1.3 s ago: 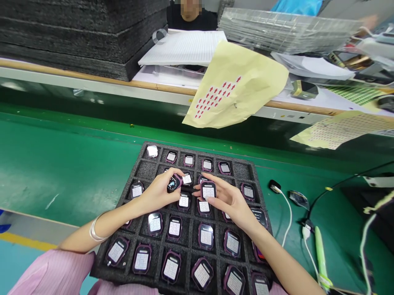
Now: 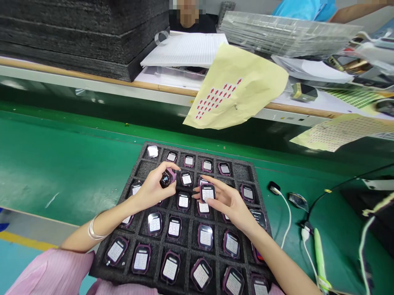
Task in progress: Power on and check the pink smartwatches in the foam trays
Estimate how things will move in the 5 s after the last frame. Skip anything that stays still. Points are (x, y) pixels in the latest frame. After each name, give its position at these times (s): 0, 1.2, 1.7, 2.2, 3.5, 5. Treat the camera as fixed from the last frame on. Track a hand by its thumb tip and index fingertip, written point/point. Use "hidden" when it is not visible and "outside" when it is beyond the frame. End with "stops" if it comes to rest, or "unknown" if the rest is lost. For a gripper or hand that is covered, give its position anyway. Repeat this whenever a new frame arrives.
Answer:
pink smartwatch: (167, 178) (181, 183) (173, 183) (173, 183) (172, 184) (175, 180)
left hand: (174, 181)/(179, 170) (183, 187)/(190, 171) (178, 189)/(182, 180) (178, 188)/(183, 178) (177, 187)/(183, 177) (179, 186)/(182, 168)
right hand: (207, 198)/(203, 176) (208, 195)/(202, 175) (207, 196)/(202, 175) (210, 193)/(204, 173) (213, 194)/(206, 174) (217, 187)/(210, 174)

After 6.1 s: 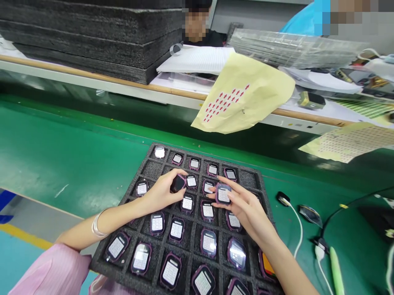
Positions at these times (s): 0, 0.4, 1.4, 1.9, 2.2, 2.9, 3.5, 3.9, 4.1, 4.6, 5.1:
left hand: (183, 189)/(187, 175) (183, 190)/(189, 177) (182, 188)/(188, 174) (180, 190)/(188, 176) (179, 188)/(186, 176) (183, 183)/(188, 169) (182, 183)/(191, 172) (188, 182)/(191, 174) (185, 183)/(190, 174) (187, 191)/(188, 175) (180, 188)/(185, 177)

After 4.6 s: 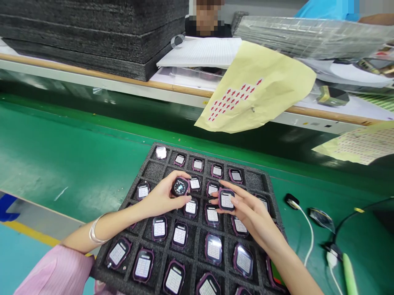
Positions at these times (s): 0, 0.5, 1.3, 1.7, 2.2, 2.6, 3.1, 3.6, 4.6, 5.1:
left hand: (190, 197)/(191, 179) (183, 193)/(188, 181) (182, 195)/(188, 181) (180, 192)/(186, 182) (180, 194)/(187, 183) (186, 196)/(190, 176) (184, 193)/(193, 178) (191, 193)/(196, 181) (185, 196)/(187, 186) (179, 195)/(184, 186)

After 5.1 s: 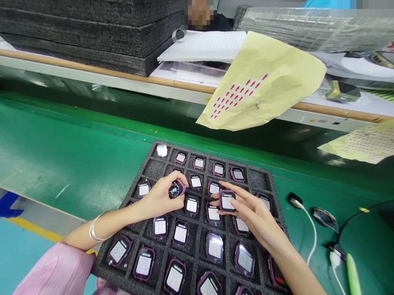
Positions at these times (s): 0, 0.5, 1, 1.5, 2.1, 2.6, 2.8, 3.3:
pink smartwatch: (176, 188) (175, 185) (176, 186) (175, 186) (184, 185) (185, 187) (181, 185) (177, 187)
left hand: (180, 194)/(185, 185) (182, 191)/(184, 180) (180, 192)/(187, 181) (179, 192)/(185, 182) (185, 187)/(192, 174) (186, 191)/(193, 176) (189, 193)/(191, 176) (183, 195)/(189, 181)
right hand: (229, 195)/(220, 180) (229, 195)/(220, 180) (229, 195)/(220, 180) (230, 195)/(219, 180) (230, 194)/(219, 180) (229, 195)/(219, 181) (229, 195)/(220, 181) (218, 210)/(216, 179)

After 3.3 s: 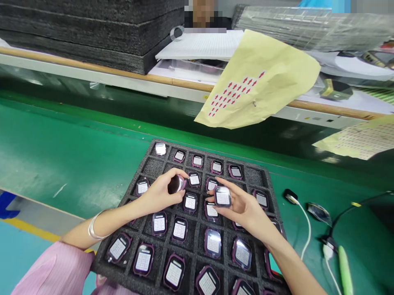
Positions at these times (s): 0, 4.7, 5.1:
pink smartwatch: (176, 184) (237, 206) (236, 212)
pink smartwatch: (222, 196) (216, 206) (212, 201)
left hand: (182, 192)/(187, 178) (197, 240)/(195, 223) (208, 210)/(207, 195)
right hand: (216, 206)/(214, 176) (246, 203)/(229, 183) (233, 230)/(229, 191)

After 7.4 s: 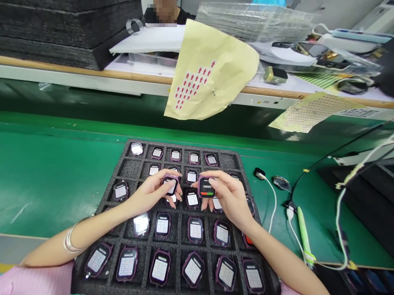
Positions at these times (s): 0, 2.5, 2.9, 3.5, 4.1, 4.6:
pink smartwatch: (207, 187) (260, 185) (208, 184) (200, 191) (204, 194) (200, 195)
right hand: (209, 180)/(202, 174) (264, 207)/(259, 171) (209, 191)/(205, 169) (200, 199)/(196, 176) (206, 190)/(199, 179) (198, 206)/(195, 181)

